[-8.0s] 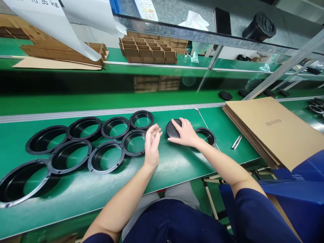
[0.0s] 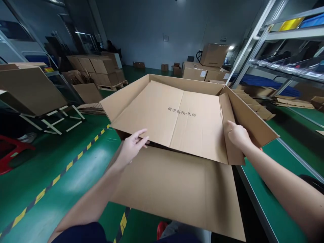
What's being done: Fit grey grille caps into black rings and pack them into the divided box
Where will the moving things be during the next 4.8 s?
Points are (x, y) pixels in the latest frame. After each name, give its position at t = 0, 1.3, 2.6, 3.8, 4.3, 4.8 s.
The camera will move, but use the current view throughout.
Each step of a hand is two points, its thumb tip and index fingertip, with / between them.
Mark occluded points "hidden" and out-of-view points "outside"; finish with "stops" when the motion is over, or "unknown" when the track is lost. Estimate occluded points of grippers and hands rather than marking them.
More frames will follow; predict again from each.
printed cardboard sheet: (177, 118) (171, 130) stops
cardboard divider grid: (252, 105) (252, 105) (252, 105) (240, 100) (251, 85) (298, 10)
left hand: (149, 137)/(146, 130) (157, 127)/(151, 122) (155, 128)/(148, 123) unknown
right hand: (232, 132)/(228, 121) (202, 137)/(204, 132) (198, 121)/(205, 120) (231, 113)/(230, 109) (245, 93)/(247, 94) (267, 61)/(267, 74)

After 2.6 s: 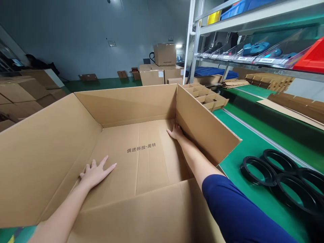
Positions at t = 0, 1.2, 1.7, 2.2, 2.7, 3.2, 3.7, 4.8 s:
cardboard divider grid: (205, 96) (200, 97) (203, 82) outside hidden hidden (84, 128) (142, 153)
right hand: (168, 131)/(176, 126) (197, 111)/(195, 107) (201, 90)/(203, 91) (199, 57)/(207, 73) (161, 189)/(138, 193) (161, 175)/(147, 176) (177, 143)/(175, 145) (170, 179)/(163, 168)

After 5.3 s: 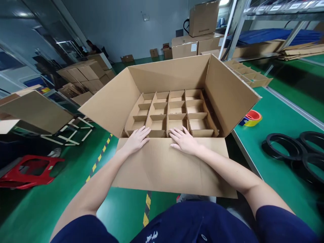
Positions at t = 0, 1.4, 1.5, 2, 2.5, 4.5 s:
left hand: (148, 138)/(150, 131) (124, 137)/(126, 136) (125, 137)/(126, 134) (123, 137)/(123, 132) (127, 137)/(125, 137) (295, 218)/outside
right hand: (169, 145)/(168, 136) (182, 138)/(179, 130) (173, 139)/(169, 132) (137, 134)/(136, 135) (139, 134)/(138, 135) unknown

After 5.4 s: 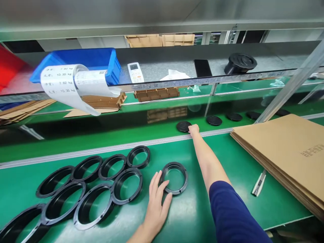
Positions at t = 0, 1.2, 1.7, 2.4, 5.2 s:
black plastic ring: (174, 178) (163, 232) (163, 232) (163, 232) hidden
grey grille cap: (184, 126) (129, 238) (148, 240) outside hidden
left hand: (165, 196)/(169, 184) (126, 198)/(144, 182) (140, 193)/(158, 181) (154, 203)/(167, 193) unknown
right hand: (185, 124)/(186, 127) (164, 180)/(151, 178) (177, 200)/(161, 184) (162, 238)/(156, 184) unknown

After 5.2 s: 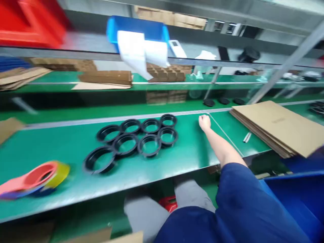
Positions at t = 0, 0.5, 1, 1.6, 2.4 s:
grey grille cap: (209, 103) (206, 105) (164, 118) (166, 148) (174, 144)

